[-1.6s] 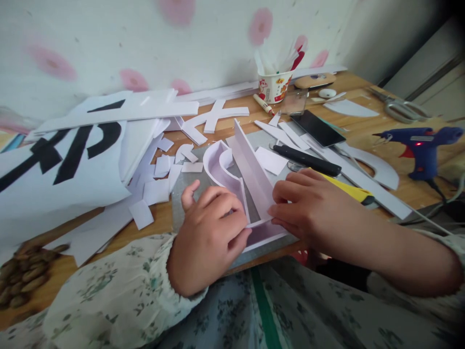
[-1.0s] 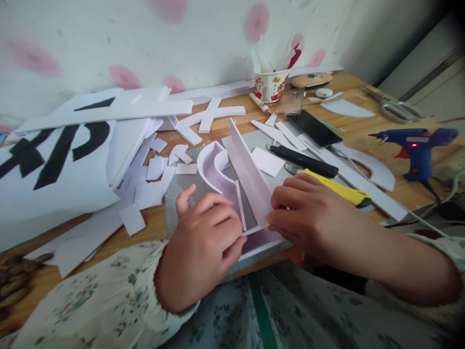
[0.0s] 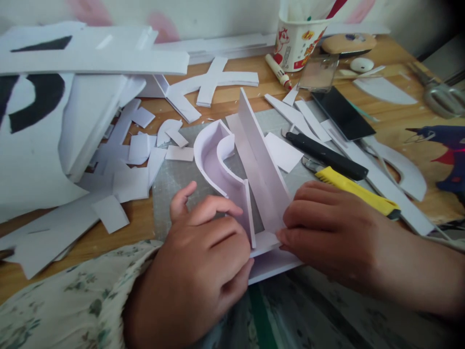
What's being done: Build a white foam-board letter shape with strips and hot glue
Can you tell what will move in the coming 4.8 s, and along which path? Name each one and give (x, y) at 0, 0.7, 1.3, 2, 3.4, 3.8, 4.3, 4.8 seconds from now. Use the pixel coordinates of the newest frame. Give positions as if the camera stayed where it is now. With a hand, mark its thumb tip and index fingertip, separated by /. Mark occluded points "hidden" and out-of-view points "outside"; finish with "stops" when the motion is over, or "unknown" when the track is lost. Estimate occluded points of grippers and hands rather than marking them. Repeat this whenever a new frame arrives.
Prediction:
yellow utility knife: (356, 192) (356, 192) (356, 192) (337, 179) hidden hidden (355, 318) outside
left hand: (245, 248)/(245, 265) (245, 245)/(244, 266) (247, 245)/(242, 265) (238, 246)/(235, 264) (244, 244)/(241, 265) (244, 242)/(238, 264) stops
right hand: (287, 238)/(298, 255) (285, 241)/(303, 257) (283, 240)/(301, 254) (335, 185)/(327, 173) unknown

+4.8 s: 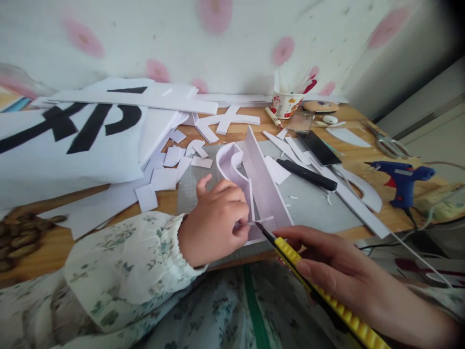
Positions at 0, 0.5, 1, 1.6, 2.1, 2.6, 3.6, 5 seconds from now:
small white foam-board rectangle: (260, 221) (288, 223) (307, 214) (320, 208) (321, 209) (321, 199) (295, 170) (298, 156)
yellow utility knife: (320, 286) hidden (418, 300) (382, 266) (350, 260) (397, 301) (339, 212) (339, 212)
blue hot glue gun: (403, 178) (403, 178) (403, 178) (403, 178) (403, 178) (403, 178) (403, 178) (422, 205)
left hand: (241, 222)/(240, 231) (267, 219)/(263, 232) (325, 205)/(316, 210) (313, 208)/(305, 212) (313, 210)/(306, 212) (321, 187)/(310, 192) (287, 189)/(286, 177) (306, 152)/(283, 157)
right hand: (296, 262)/(271, 236) (337, 288)/(294, 242) (363, 235)/(337, 211) (349, 247)/(331, 225) (322, 242)/(318, 234) (327, 237)/(327, 225) (332, 197)/(323, 193) (370, 212)/(363, 203)

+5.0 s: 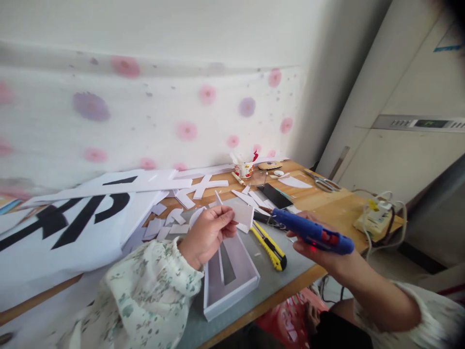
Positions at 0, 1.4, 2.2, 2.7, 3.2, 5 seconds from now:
small white foam-board rectangle: (240, 214) (252, 225) (261, 233) (259, 231) (276, 258) (299, 311)
blue hot glue gun: (312, 233) (315, 213) (233, 191) (233, 191) (246, 196) (252, 219)
left hand: (240, 212)/(235, 216) (248, 223)/(242, 224) (248, 229)/(243, 234) (249, 227)/(243, 233) (262, 245)/(254, 250) (282, 293)/(279, 293)
right hand: (293, 245)/(291, 238) (301, 226)/(294, 220) (247, 160)/(247, 158) (249, 151)/(251, 149) (350, 173)/(348, 169) unknown

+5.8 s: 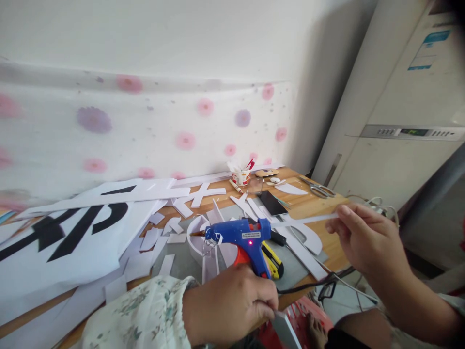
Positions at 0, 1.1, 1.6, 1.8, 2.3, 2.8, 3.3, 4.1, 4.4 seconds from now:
small white foam-board rectangle: (286, 331) (287, 346) (286, 342) (253, 239) (248, 243) (241, 221) (243, 222) (239, 218) (238, 217)
blue hot glue gun: (246, 238) (250, 235) (278, 222) (328, 212) (315, 242) (325, 240) (323, 236) (322, 240) (322, 240)
translucent glue stick: (309, 220) (320, 229) (342, 236) (389, 235) (391, 246) (406, 261) (409, 258) stops
left hand: (278, 318)/(275, 326) (292, 343)/(280, 343) (283, 319)/(270, 312) (246, 237)/(241, 240) (236, 233)/(236, 236) (233, 221)/(226, 223) (236, 222)/(227, 224) (232, 219)/(226, 221) (231, 218)/(224, 220)
right hand: (335, 208)/(338, 223) (299, 227)/(294, 227) (274, 237)/(268, 244) (310, 234)/(297, 225) (295, 262)/(289, 250) (295, 251)/(296, 250) (296, 248)/(300, 253) (294, 256)/(304, 257) (295, 258)/(298, 248)

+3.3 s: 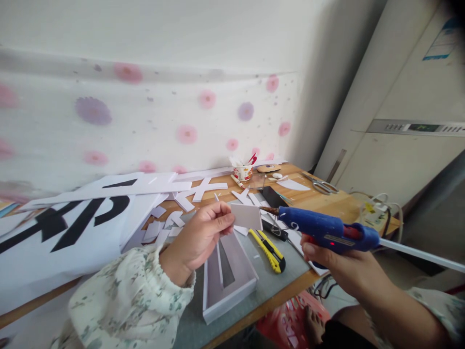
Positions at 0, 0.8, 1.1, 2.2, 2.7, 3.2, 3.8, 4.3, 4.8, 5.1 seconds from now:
small white foam-board rectangle: (246, 216) (242, 211) (241, 210) (237, 205) (249, 220) (238, 229) (231, 262) (236, 263) (230, 274) (228, 279)
blue hot glue gun: (328, 232) (327, 235) (327, 236) (331, 229) (329, 202) (318, 212) (322, 214) (325, 216) stops
translucent glue stick: (423, 255) (423, 256) (422, 256) (430, 253) (323, 222) hidden hidden (312, 234) stops
left hand: (239, 215)/(230, 218) (235, 213)/(228, 215) (234, 211)/(227, 214) (231, 208)/(224, 211) (240, 218)/(237, 221) (230, 218)/(229, 222) (229, 253)/(230, 257) (235, 258)/(235, 264) (217, 255)/(221, 261) (219, 256)/(222, 265)
right hand: (300, 243)/(303, 248) (298, 250)/(307, 252) (299, 252)/(301, 243) (307, 238)/(306, 232) (323, 208)/(325, 208) (318, 214)/(320, 210) (295, 223)/(291, 219) (242, 258)/(241, 263) (239, 265)/(241, 274) (239, 274)/(236, 280)

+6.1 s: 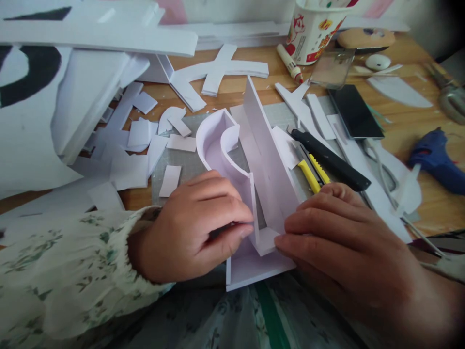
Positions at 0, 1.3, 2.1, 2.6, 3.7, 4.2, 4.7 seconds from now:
small white foam-board rectangle: (267, 240) (267, 240) (268, 239) (267, 236) (271, 250) stops
blue hot glue gun: (438, 161) (438, 161) (438, 161) (438, 161) (427, 153) outside hidden
translucent glue stick: (408, 190) (408, 190) (408, 190) (408, 190) hidden outside hidden
left hand: (249, 225)/(256, 229) (254, 243)/(252, 240) (255, 242)/(250, 244) (256, 242)/(249, 243) (257, 280)/(271, 251) (256, 273)/(267, 245) (260, 278)/(265, 258)
right hand: (292, 246)/(277, 251) (285, 238)/(278, 245) (290, 242)/(282, 247) (290, 242)/(285, 252) (444, 152)/(450, 152) outside (413, 329)/(386, 311)

